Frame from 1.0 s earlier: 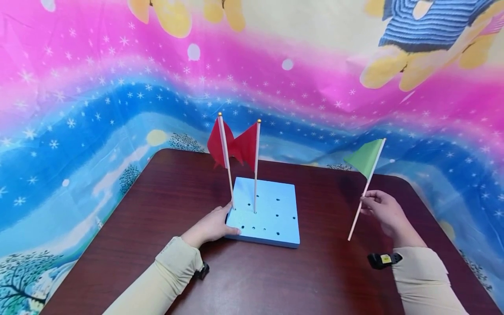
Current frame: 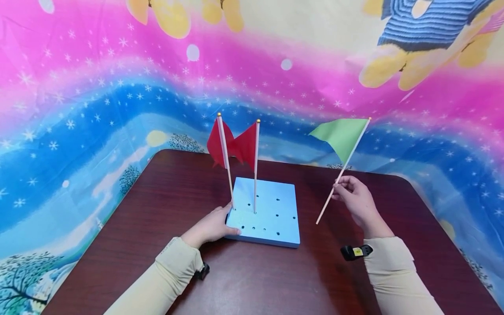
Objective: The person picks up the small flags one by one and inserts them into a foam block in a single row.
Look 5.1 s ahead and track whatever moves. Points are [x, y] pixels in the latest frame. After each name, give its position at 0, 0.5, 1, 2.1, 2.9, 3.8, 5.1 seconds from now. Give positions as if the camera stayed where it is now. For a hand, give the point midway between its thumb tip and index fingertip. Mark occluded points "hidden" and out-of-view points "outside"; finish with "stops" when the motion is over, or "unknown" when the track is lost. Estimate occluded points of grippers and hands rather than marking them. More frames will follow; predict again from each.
green flag on a wooden stick: [346, 153] [328, 152] [310, 153] [305, 154] [291, 159] [285, 165] [287, 165]
right hand: [337, 184] [319, 182] [303, 184] [295, 183] [288, 188] [284, 194] [293, 196]

